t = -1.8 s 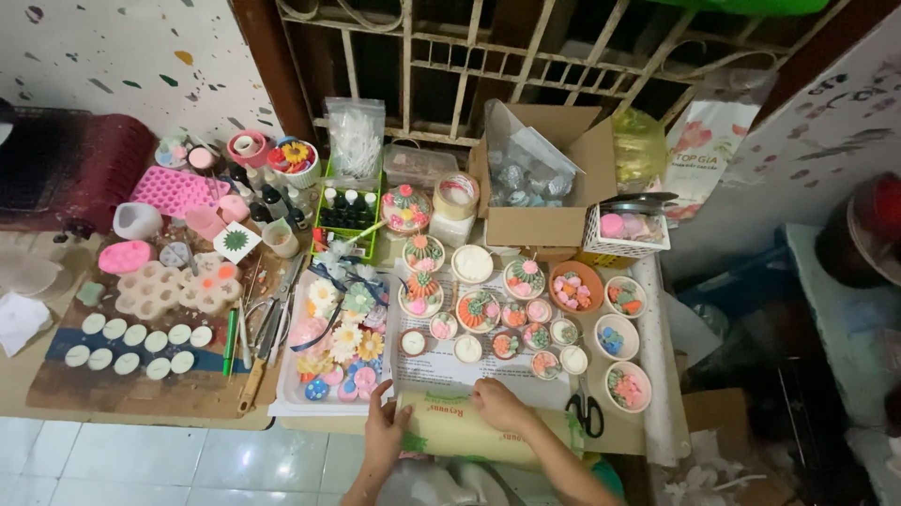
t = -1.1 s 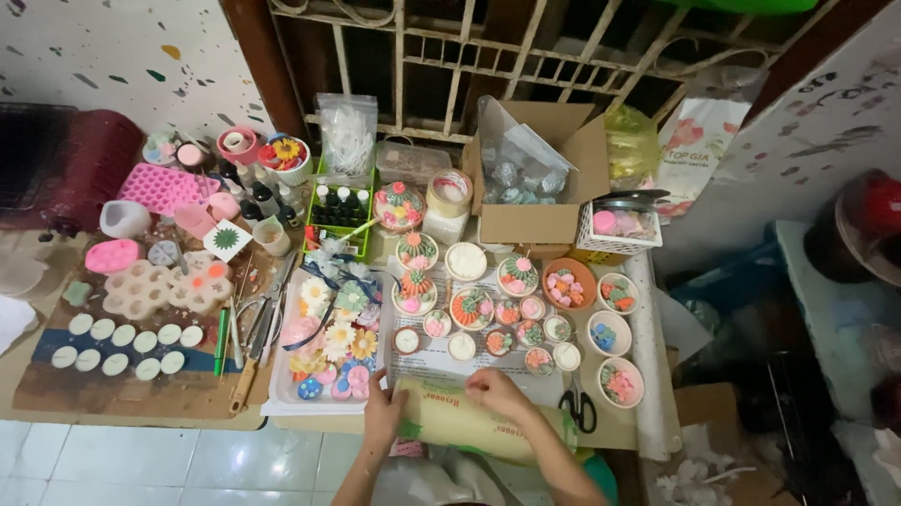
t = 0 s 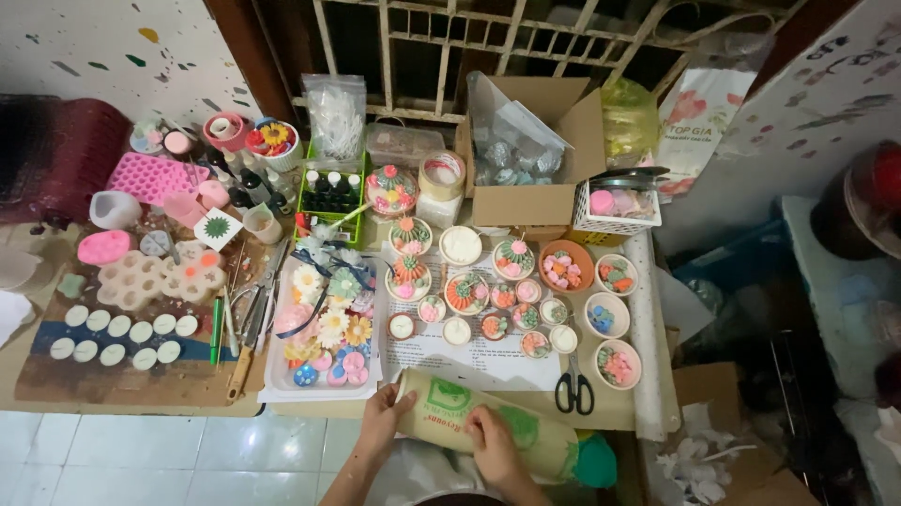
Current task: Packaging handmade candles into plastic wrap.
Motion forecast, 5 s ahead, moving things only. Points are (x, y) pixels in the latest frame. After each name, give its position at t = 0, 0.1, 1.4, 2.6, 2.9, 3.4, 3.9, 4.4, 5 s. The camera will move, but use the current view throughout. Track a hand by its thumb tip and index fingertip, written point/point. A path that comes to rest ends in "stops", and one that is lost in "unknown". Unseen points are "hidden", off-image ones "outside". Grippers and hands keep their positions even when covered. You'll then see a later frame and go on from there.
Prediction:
plastic wrap roll with green print: (486, 424) (486, 426) (488, 413) (475, 399) (478, 404) (488, 411) (482, 404) (481, 416) (474, 416)
small potted candle with orange and green succulents: (534, 344) (534, 344) (534, 344) (534, 344) (534, 344) (530, 352) (528, 349) (527, 371) (526, 356)
left hand: (413, 393)/(415, 392) (413, 390)/(415, 390) (425, 388)/(425, 384) (424, 405)/(425, 403) (443, 397)/(438, 395) (435, 388)/(434, 384) (432, 387)/(431, 385) (428, 384)/(431, 382) (419, 396)/(422, 394)
right hand: (469, 424)/(471, 421) (463, 418)/(466, 411) (471, 389)/(474, 386) (551, 392)/(544, 397) (547, 395)/(536, 401) (521, 368)/(544, 341) (520, 366)/(536, 347) (532, 387)/(525, 350) (513, 366)/(534, 345)

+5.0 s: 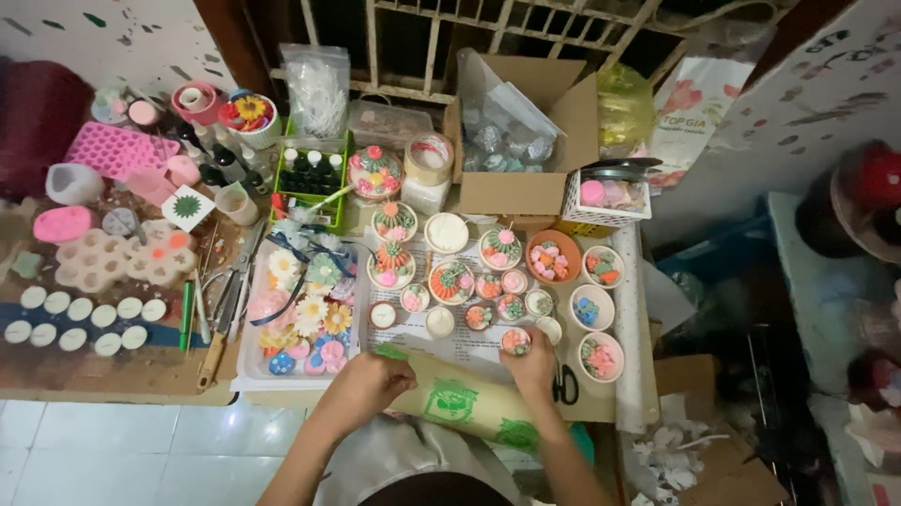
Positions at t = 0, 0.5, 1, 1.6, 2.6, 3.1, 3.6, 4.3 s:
small potted candle with pink and green succulents: (414, 298) (414, 298) (408, 294) (436, 339) (416, 374) (413, 389) (416, 392) (424, 383)
left hand: (407, 382)/(411, 380) (405, 386)/(407, 383) (401, 390)/(401, 387) (400, 390)/(405, 385) (408, 378)/(416, 371) (407, 370)/(413, 363) (412, 347)/(417, 341) (430, 351)/(432, 350)
right hand: (502, 351)/(523, 331) (489, 330)/(504, 314) (409, 316)/(416, 283) (442, 350)/(435, 315) (434, 390)/(411, 355) (432, 408)/(405, 366) (432, 409)/(408, 369) (459, 369)/(416, 354)

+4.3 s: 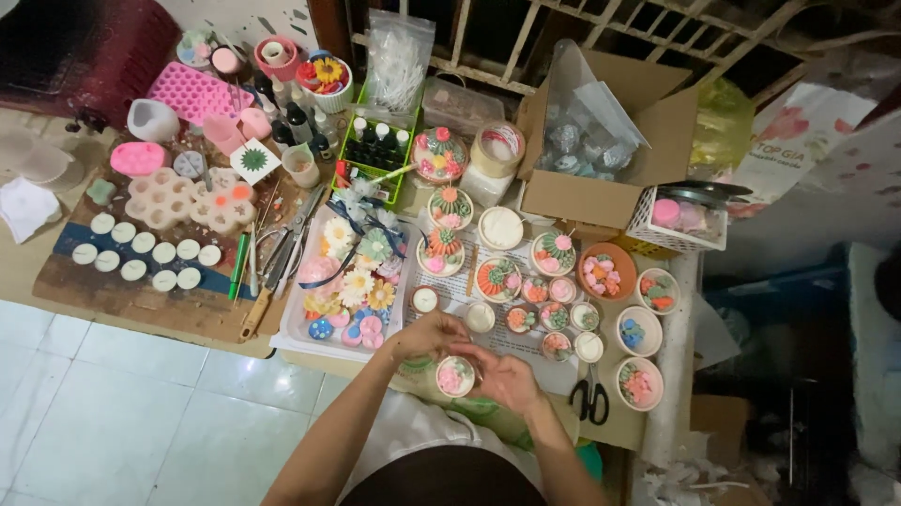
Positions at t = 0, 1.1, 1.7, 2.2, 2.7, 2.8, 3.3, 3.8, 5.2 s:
black-handled scissors: (588, 392) (588, 392) (588, 395) (607, 468) (545, 463) (526, 461) (559, 457) (547, 416) (549, 428)
small potted candle with pink and green succulents: (455, 377) (465, 375) (466, 367) (483, 368) (485, 375) (486, 374) (487, 370) (480, 357) (471, 319)
left hand: (464, 345)/(466, 345) (459, 405)/(470, 354) (456, 396)/(462, 352) (468, 391)/(475, 355) (470, 388)/(476, 354) (472, 388)/(477, 355) (473, 380)/(484, 348) (470, 380)/(487, 347) (461, 346)/(466, 312)
right hand: (495, 371)/(452, 347) (456, 401)/(453, 359) (577, 408)/(590, 404) (603, 491)/(614, 491) unknown

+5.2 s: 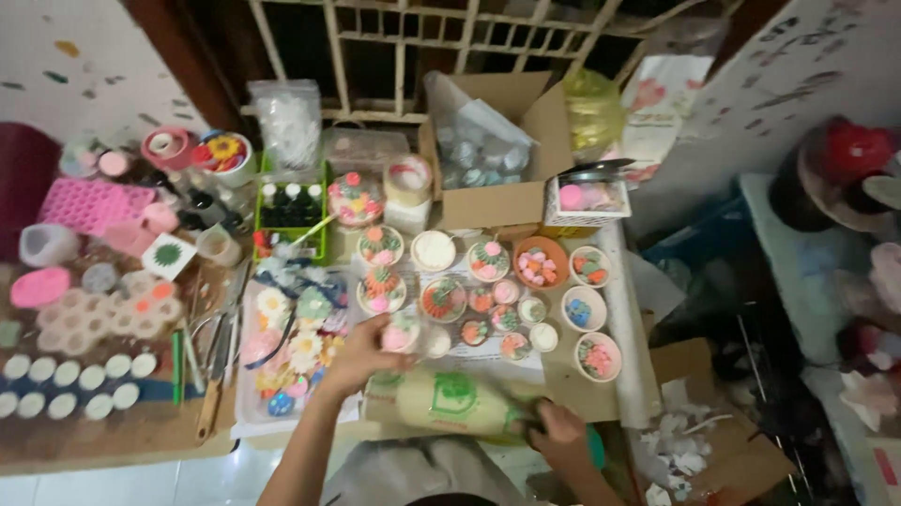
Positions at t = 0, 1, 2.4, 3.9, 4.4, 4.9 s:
black-handled scissors: (524, 415) (563, 396) stops
small potted candle with pink and green succulents: (401, 333) (446, 336) (418, 403) (433, 440) (400, 436) (395, 441)
left hand: (411, 362)/(409, 329) (454, 364)/(455, 331) (422, 471)/(446, 376) (444, 469)/(444, 370) (421, 486)/(440, 412) (428, 439)/(432, 416)
right hand: (529, 431)/(539, 407) (478, 394)/(471, 364) (501, 415)/(500, 374) (453, 394)/(457, 393) (471, 460)/(485, 421) (473, 433)/(492, 428)

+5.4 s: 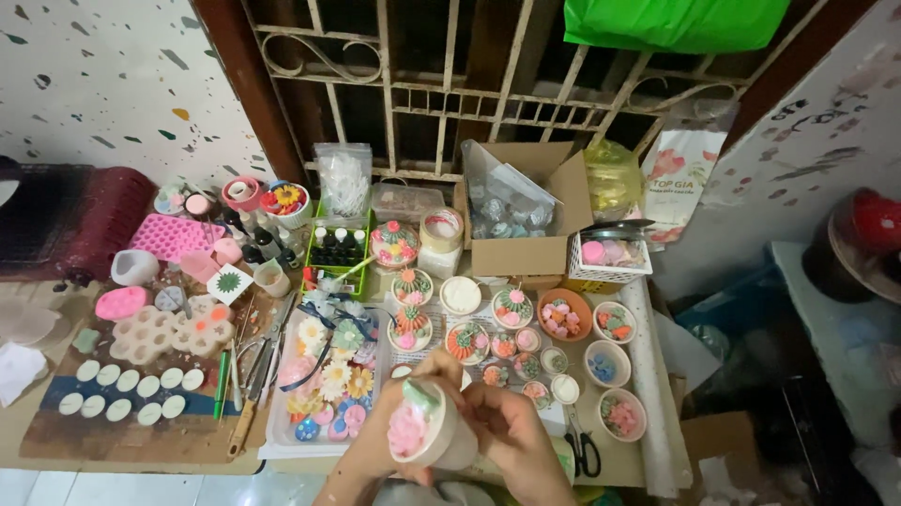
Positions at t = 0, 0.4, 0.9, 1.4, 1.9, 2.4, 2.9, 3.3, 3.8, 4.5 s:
small potted candle with pink and green succulents: (428, 426) (440, 377) (449, 370) (499, 383) (533, 404) (507, 414) (500, 441) (496, 457) (487, 475) (476, 479)
left hand: (432, 488)/(459, 413) (441, 419)/(456, 365) (478, 401)/(464, 363) (501, 414)/(459, 333) (505, 453)/(477, 336) (482, 417)/(495, 372) (481, 433)/(500, 394) (487, 449)/(506, 411) (465, 452)/(502, 435) (458, 449)/(499, 449)
right hand: (462, 427)/(464, 415) (463, 427)/(468, 401) (480, 399)/(490, 387) (503, 436)/(524, 332) (538, 449)/(555, 364) (532, 458)/(550, 387) (513, 420)/(524, 416) (506, 412)/(519, 416) (517, 422)/(505, 400) outside/(517, 493)

